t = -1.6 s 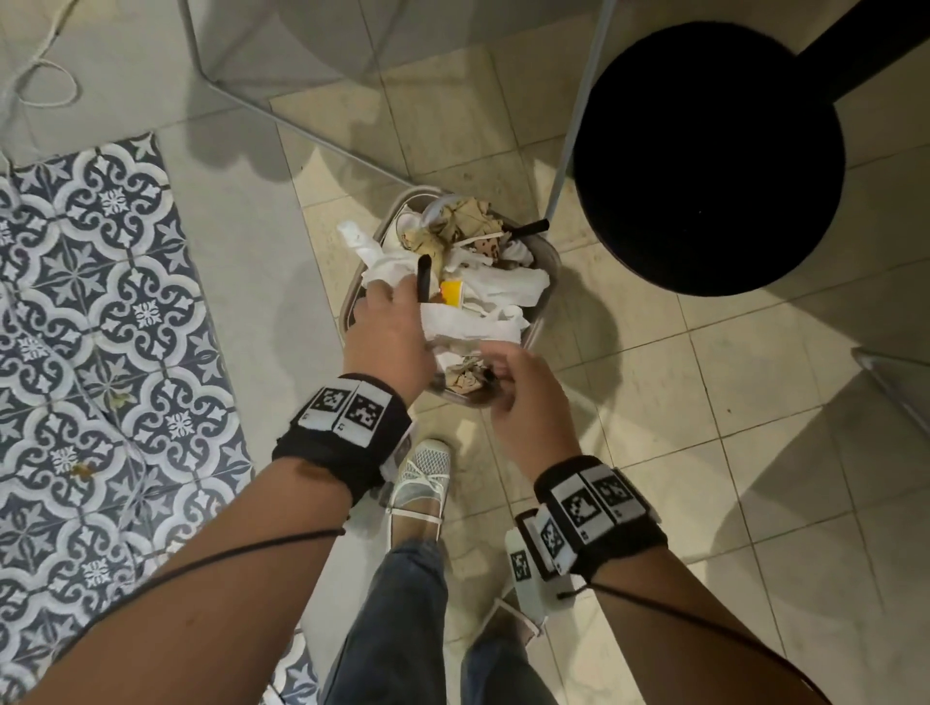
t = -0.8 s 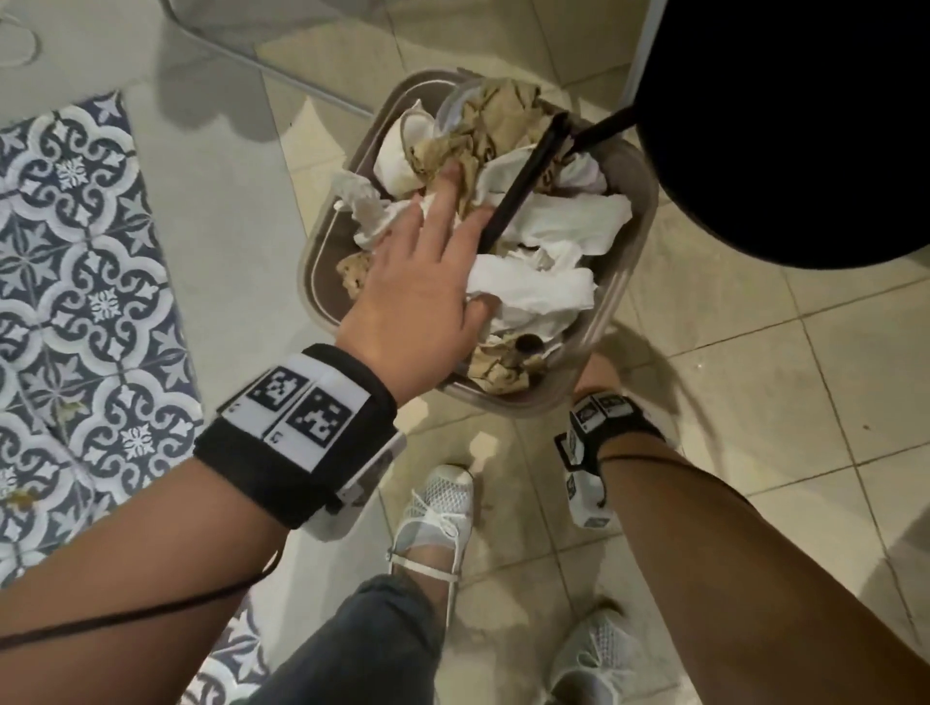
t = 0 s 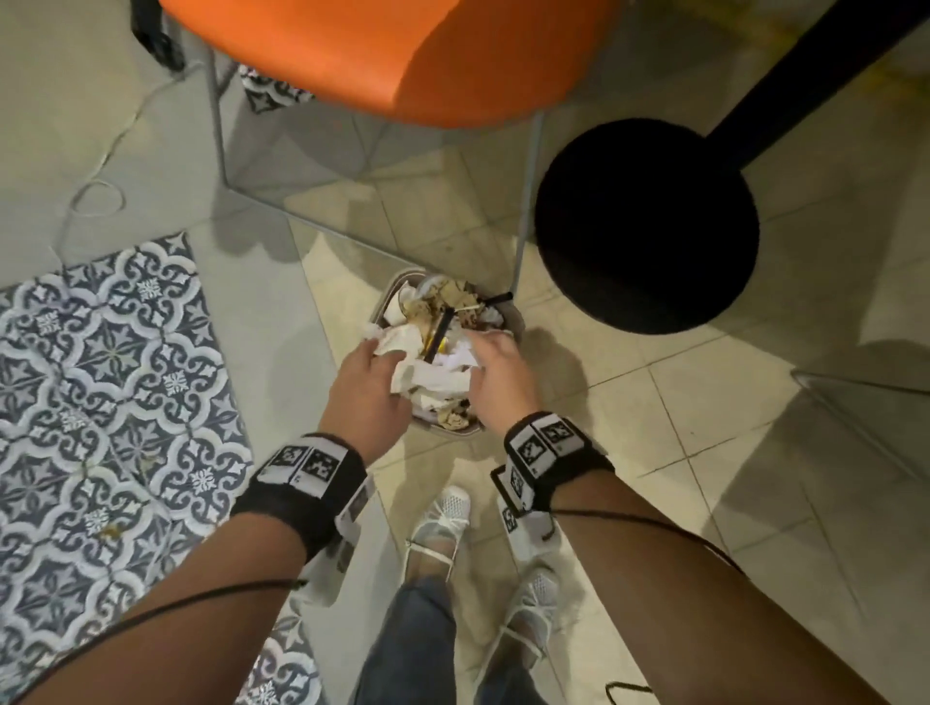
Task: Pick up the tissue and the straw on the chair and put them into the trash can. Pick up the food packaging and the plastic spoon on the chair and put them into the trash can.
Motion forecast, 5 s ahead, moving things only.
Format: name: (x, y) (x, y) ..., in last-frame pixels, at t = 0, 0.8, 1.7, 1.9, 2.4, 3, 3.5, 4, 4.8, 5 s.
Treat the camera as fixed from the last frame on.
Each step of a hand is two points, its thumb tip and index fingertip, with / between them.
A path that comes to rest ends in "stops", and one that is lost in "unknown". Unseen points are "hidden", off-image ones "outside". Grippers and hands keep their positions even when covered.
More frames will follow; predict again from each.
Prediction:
left hand: (399, 399)/(399, 354) outside outside outside outside outside outside outside outside outside
right hand: (478, 369)/(464, 330) outside outside outside outside outside outside outside outside outside

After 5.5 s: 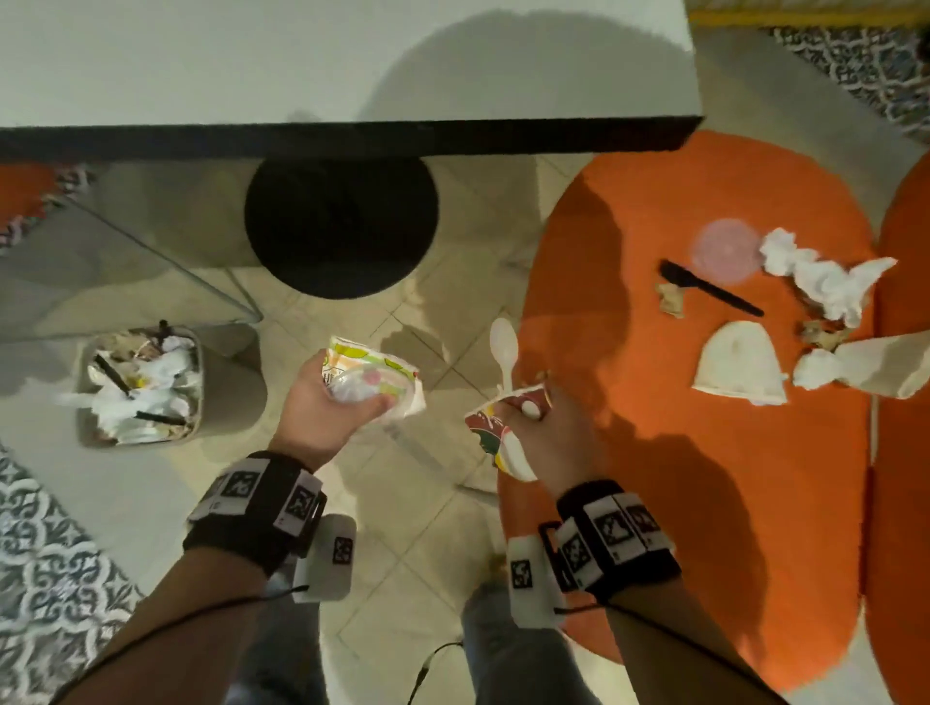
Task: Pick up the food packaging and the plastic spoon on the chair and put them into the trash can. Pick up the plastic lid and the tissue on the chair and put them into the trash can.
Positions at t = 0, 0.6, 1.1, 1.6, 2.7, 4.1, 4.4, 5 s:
yellow-green food packaging: (373, 375) outside (76, 374) (112, 382) hidden hidden hidden hidden
red printed paper cup: (507, 427) (146, 376) (186, 370) (192, 386) hidden hidden hidden hidden
white plastic spoon: (504, 352) (41, 319) hidden hidden hidden hidden hidden hidden
black plastic fork: (709, 288) hidden hidden hidden hidden (726, 300) (754, 260) (738, 290)
crushed white paper cup: (883, 365) hidden hidden hidden hidden (892, 374) (768, 360) (826, 344)
left hand: (391, 402)/(372, 369) outside (127, 401)/(95, 377) (139, 397)/(125, 376) (74, 369)/(50, 331) (663, 301)/(687, 290) (740, 206)/(727, 216) (761, 278)/(719, 211)
right hand: (496, 403)/(514, 390) (111, 365)/(126, 353) (169, 377)/(172, 358) (173, 400)/(177, 359) (113, 393)/(143, 347) (924, 372)/outside (798, 350)/(812, 347) (857, 339)/(877, 318)

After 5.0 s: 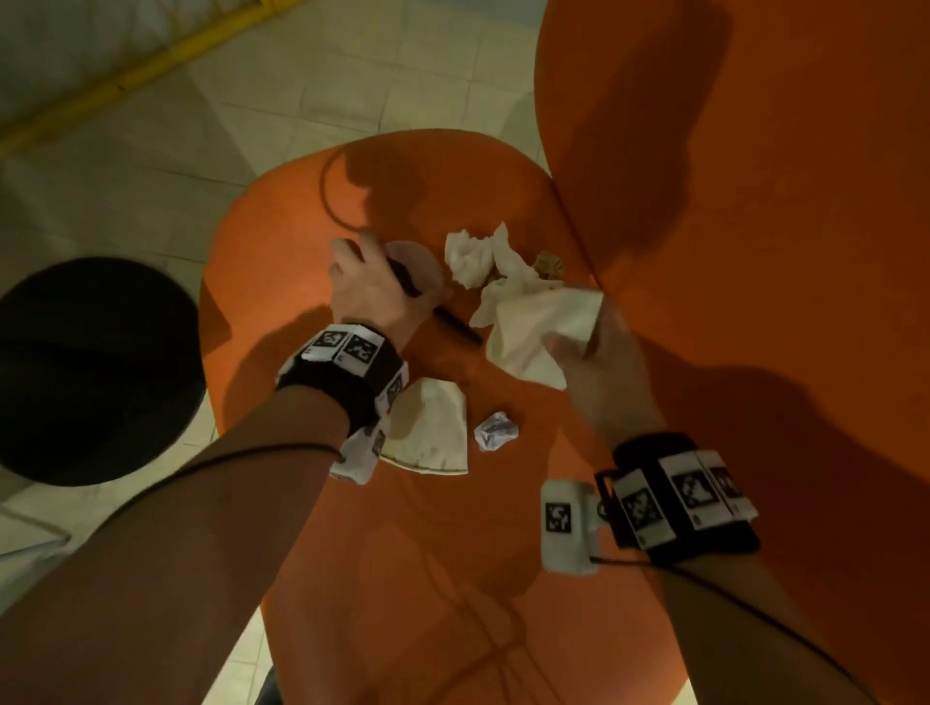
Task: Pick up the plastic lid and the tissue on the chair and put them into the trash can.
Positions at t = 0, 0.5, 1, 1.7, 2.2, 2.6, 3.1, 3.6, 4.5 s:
clear round plastic lid: (413, 272) (396, 278) (449, 290) (404, 346) (444, 478) (277, 572) outside outside outside
black plastic fork: (440, 311) (396, 293) (453, 286) (417, 330) (447, 457) (286, 542) outside outside outside
flattened white paper cup: (427, 427) (427, 427) (427, 427) (427, 427) (447, 467) (128, 673) outside outside outside
crushed white paper cup: (541, 334) (500, 329) (546, 411) (516, 502) (519, 527) (390, 557) outside outside hidden
crumpled white tissue: (490, 262) (479, 259) (555, 335) (498, 434) (513, 461) (369, 501) outside outside hidden
small crumpled paper ball: (496, 430) (496, 430) (496, 430) (494, 451) (494, 501) (265, 600) outside hidden hidden
left hand: (449, 292)/(371, 239) (410, 276)/(358, 249) (484, 278)/(466, 222) (442, 301)/(411, 261) (469, 433)/(403, 392) (292, 515)/(253, 506) outside outside outside
right hand: (546, 334)/(556, 298) (471, 301)/(507, 252) (521, 362)/(539, 320) (473, 469)/(476, 412) (484, 487)/(495, 437) (352, 510)/(371, 479) outside outside outside

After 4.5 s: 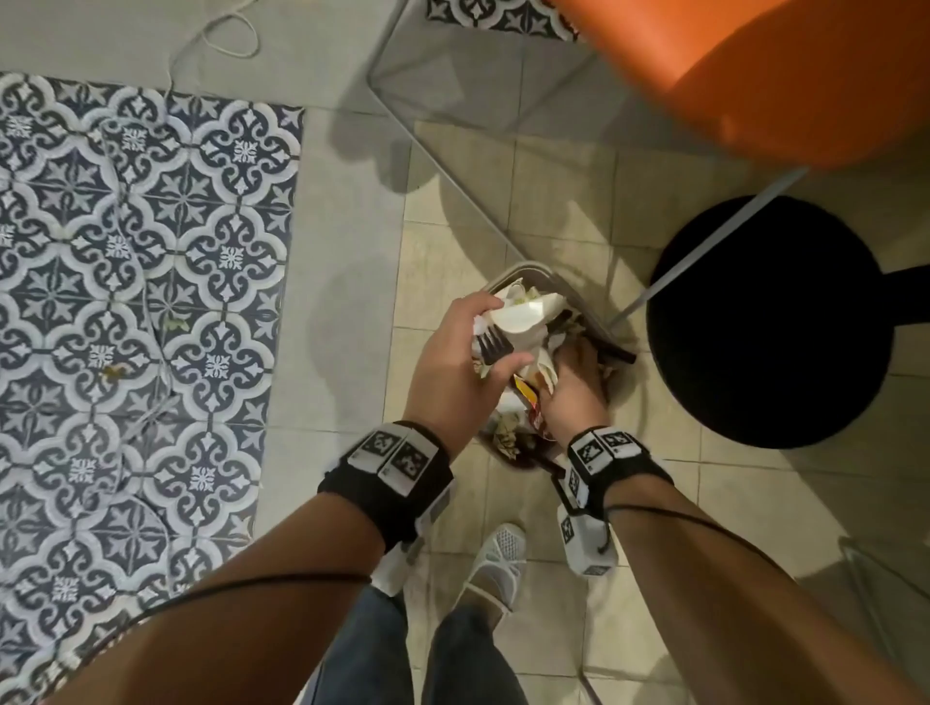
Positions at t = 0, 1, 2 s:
clear round plastic lid: (517, 334) (552, 378) hidden
black plastic fork: (498, 349) (524, 382) hidden
flattened white paper cup: (523, 317) (567, 353) (538, 373)
left hand: (531, 357)/(508, 314) (557, 392)/(530, 330) (532, 402)/(498, 334)
right hand: (540, 380)/(561, 339) (564, 387)/(606, 338) (560, 381)/(554, 381)

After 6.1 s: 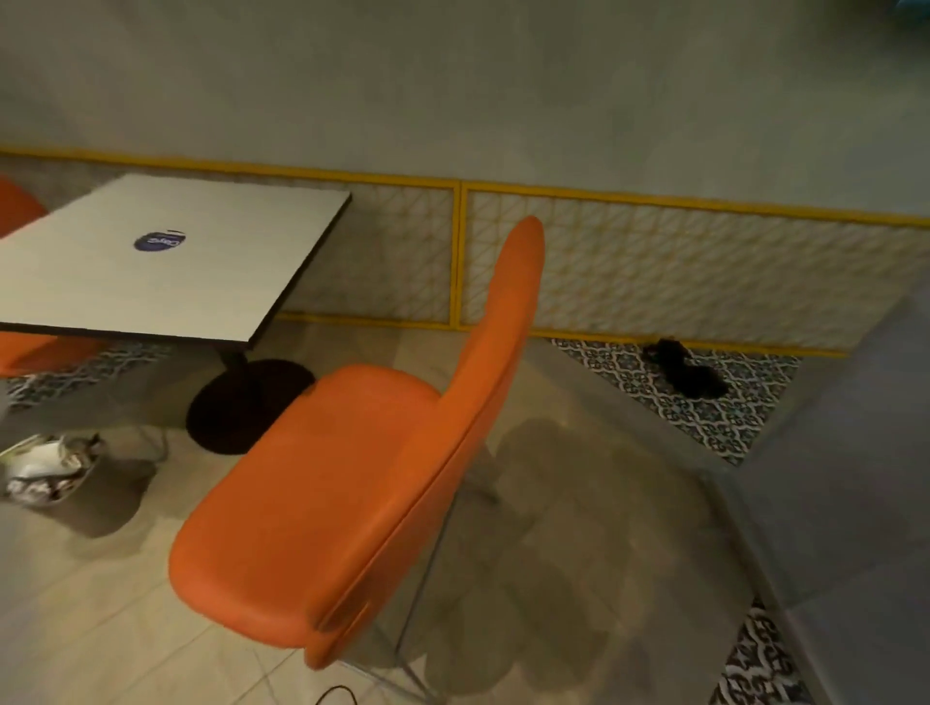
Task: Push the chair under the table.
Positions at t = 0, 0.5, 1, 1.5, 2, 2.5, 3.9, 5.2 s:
orange chair: (371, 480) (371, 480) (371, 480) (385, 435) (405, 439) (469, 472) (420, 336) (354, 291)

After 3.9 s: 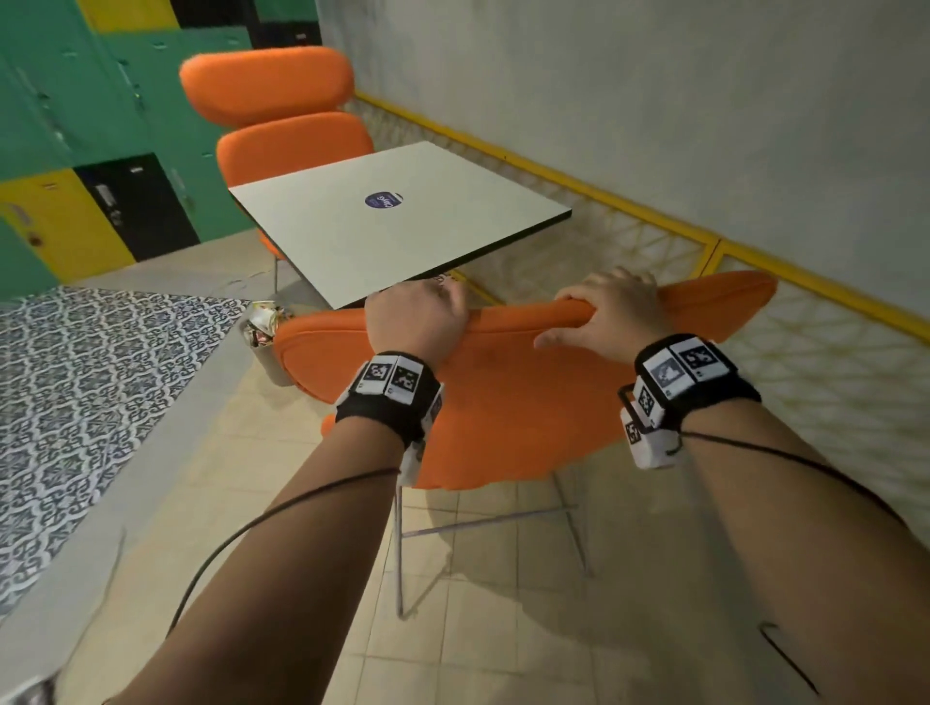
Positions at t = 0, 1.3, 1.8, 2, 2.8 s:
orange chair: (509, 392) (502, 310) (487, 305) (482, 300) (465, 287)
left hand: (449, 276)/(438, 320) (561, 177)/(542, 204) (592, 178)/(541, 195) (587, 177)/(535, 188) (549, 165)/(507, 175)
right hand: (532, 341)/(553, 310) (619, 194)/(611, 182) (606, 184)/(600, 172) (600, 184)/(589, 166) (565, 174)/(559, 156)

